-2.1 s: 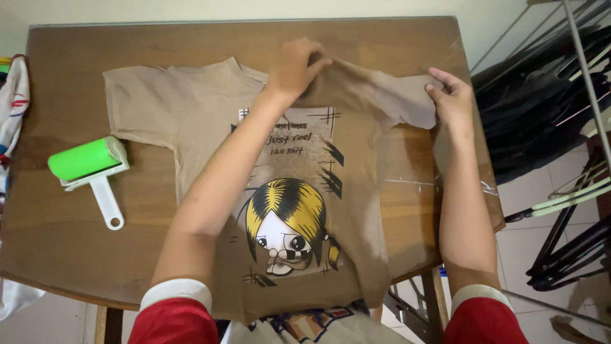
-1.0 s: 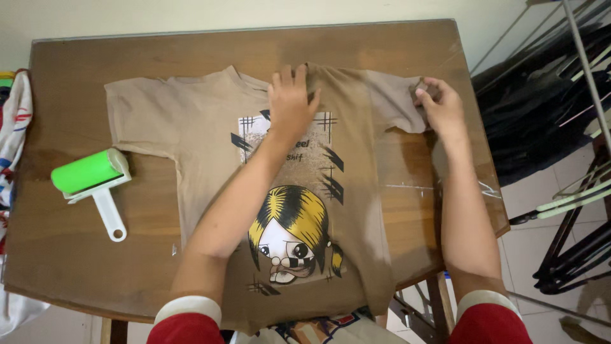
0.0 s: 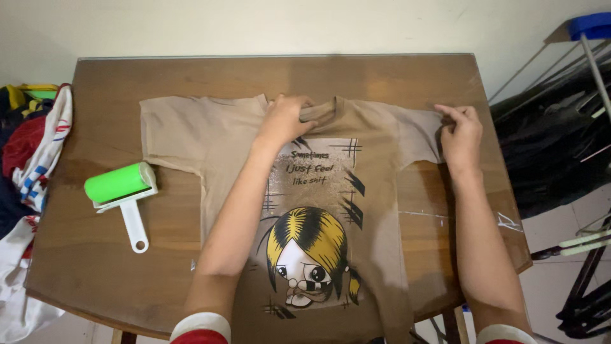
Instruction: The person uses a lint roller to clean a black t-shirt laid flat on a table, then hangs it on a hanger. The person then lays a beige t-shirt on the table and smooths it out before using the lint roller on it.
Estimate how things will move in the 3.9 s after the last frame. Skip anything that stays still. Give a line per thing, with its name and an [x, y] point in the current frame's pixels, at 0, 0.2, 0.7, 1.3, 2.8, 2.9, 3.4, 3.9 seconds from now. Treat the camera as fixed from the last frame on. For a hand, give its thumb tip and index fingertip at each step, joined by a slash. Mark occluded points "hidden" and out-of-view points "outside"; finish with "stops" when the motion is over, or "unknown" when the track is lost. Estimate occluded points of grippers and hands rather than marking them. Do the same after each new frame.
beige printed t-shirt: [305, 205] [306, 206] [299, 204] [298, 192] [316, 185] [317, 186] [317, 168] [304, 171]
left hand: [313, 124]/[310, 106] [309, 109]/[303, 88] [333, 125]/[322, 93] [328, 112]/[314, 73] [216, 108]/[185, 86] [216, 107]/[182, 84] [215, 99]/[191, 70] [229, 307]/[232, 275]
right hand: [452, 129]/[438, 107] [450, 127]/[437, 108] [444, 120]/[451, 100] [431, 116]/[444, 91] [391, 101]/[415, 80] [394, 102]/[419, 81] [397, 88]/[413, 71] [388, 295]/[371, 246]

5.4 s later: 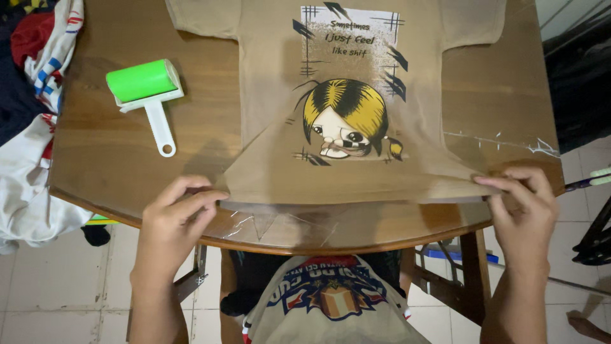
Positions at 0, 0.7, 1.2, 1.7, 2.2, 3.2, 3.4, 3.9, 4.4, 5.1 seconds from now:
green lint roller with white handle: [148, 97] [148, 97] [148, 97] [187, 86] [374, 86] [401, 156] [436, 99] [463, 34] outside [477, 22]
left hand: [215, 208]/[222, 193] [200, 194]/[197, 182] [178, 153]/[168, 146] [191, 164]/[169, 138] [207, 165]/[191, 143] [292, 235]/[284, 179] [307, 183]/[309, 141] [412, 33]/[417, 6] [412, 36]/[412, 1] [417, 43]/[415, 2]
right hand: [486, 195]/[477, 180] [440, 212]/[432, 178] [223, 153]/[189, 131] [196, 128]/[205, 107] [366, 119]/[370, 91] [386, 206]/[394, 160] [425, 136]/[430, 116] [463, 48]/[459, 39] outside [490, 21]/[479, 22]

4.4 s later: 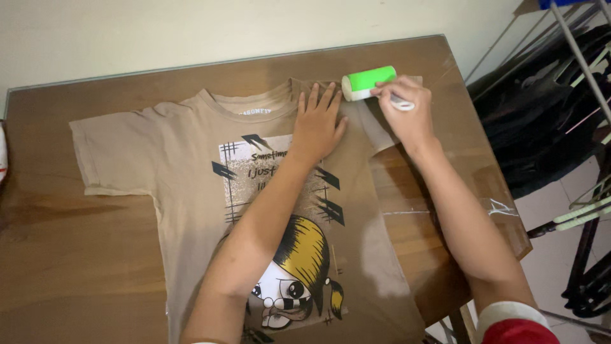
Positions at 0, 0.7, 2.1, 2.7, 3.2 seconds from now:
green lint roller with white handle: [374, 88] [397, 113] [407, 111] [386, 103] [382, 100]
left hand: [346, 120]/[338, 91] [352, 127]/[341, 92] [355, 130]/[346, 94] [346, 121]/[341, 92] [348, 124]/[341, 94]
right hand: [384, 91]/[376, 91] [409, 110]/[398, 111] [421, 99]/[420, 102] [388, 114]/[392, 110] [391, 112]/[391, 110]

